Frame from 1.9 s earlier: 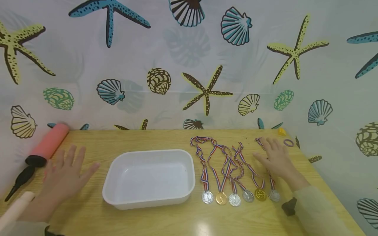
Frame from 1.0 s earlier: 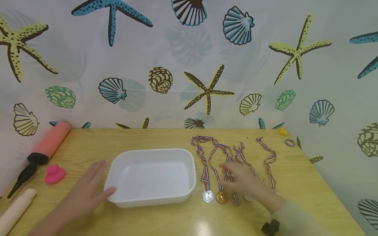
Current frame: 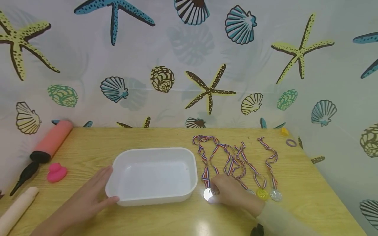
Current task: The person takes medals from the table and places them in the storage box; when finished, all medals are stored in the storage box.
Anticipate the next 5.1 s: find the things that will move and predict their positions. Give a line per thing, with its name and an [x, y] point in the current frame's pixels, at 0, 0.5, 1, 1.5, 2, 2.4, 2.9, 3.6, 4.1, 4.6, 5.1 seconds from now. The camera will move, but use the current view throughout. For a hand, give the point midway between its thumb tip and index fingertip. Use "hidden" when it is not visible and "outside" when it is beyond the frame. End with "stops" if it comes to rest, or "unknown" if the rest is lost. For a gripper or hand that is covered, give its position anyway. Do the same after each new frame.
silver medal with striped ribbon: [209, 195] [210, 196] [216, 174] [221, 138] [218, 102] [199, 75] [153, 92] [127, 179] [125, 190] [125, 189] [123, 193]
right hand: [199, 188] [200, 184] [205, 165] [212, 133] [209, 102] [194, 77] [152, 91] [127, 170] [127, 180] stops

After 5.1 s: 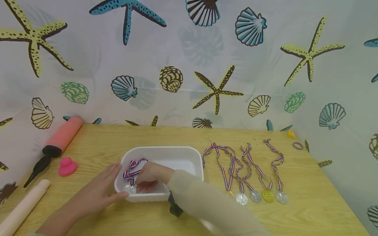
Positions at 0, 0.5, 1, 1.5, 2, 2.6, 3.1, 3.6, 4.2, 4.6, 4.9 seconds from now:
bronze-gold medal with striped ribbon: [231, 195] [231, 195] [231, 195] [231, 195] [231, 195] [229, 196] [228, 196] [227, 195] [229, 185] [231, 160] [233, 138]
right hand: [132, 178] [134, 169] [170, 158] [212, 164] [217, 184] [215, 188] [214, 187] [213, 188] [214, 178] [218, 154] [220, 135]

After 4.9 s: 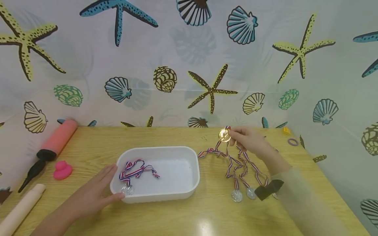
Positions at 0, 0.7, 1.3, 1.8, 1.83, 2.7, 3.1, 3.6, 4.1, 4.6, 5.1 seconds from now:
bronze-gold medal with striped ribbon: [225, 135] [216, 84] [222, 65] [220, 114] [220, 116] [223, 104] [230, 89] [237, 56] [235, 45] [266, 23] [240, 36]
silver medal with striped ribbon: [236, 196] [234, 195] [218, 173] [216, 172] [216, 172] [216, 172] [216, 172] [220, 175] [212, 174] [219, 165] [219, 165]
right hand: [214, 134] [207, 88] [213, 72] [210, 113] [210, 114] [214, 106] [220, 93] [227, 65] [227, 55] [254, 36] [231, 46]

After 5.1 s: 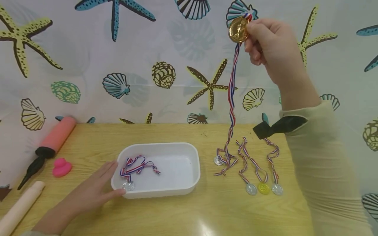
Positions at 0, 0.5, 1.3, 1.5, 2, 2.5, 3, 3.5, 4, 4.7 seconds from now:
bronze-gold medal with striped ribbon: [239, 30] [188, 52] [144, 152] [140, 171] [141, 184] stops
right hand: [230, 41] [184, 62] [142, 148] [139, 165] [140, 175] [140, 175] [141, 164] [183, 142] [206, 157] [205, 156]

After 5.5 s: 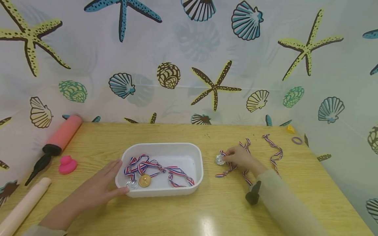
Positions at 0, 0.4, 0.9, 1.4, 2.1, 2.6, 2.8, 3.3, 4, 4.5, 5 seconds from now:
silver medal with striped ribbon: [220, 159] [223, 151] [225, 125] [212, 96] [167, 133] [156, 170] [156, 178] stops
right hand: [212, 155] [213, 147] [219, 125] [208, 99] [165, 131] [156, 162] [155, 169] [155, 172] [156, 164] [181, 153] [218, 164]

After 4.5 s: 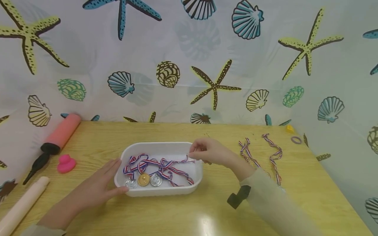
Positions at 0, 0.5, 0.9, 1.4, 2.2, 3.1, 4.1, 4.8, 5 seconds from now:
silver medal with striped ribbon: [254, 190] [254, 190] [254, 190] [253, 190] [252, 187] [251, 150] [199, 118] [170, 170] [167, 178]
right hand: [180, 152] [217, 164] [236, 178] [237, 182] [237, 182] [238, 148] [194, 119] [167, 163] [165, 170]

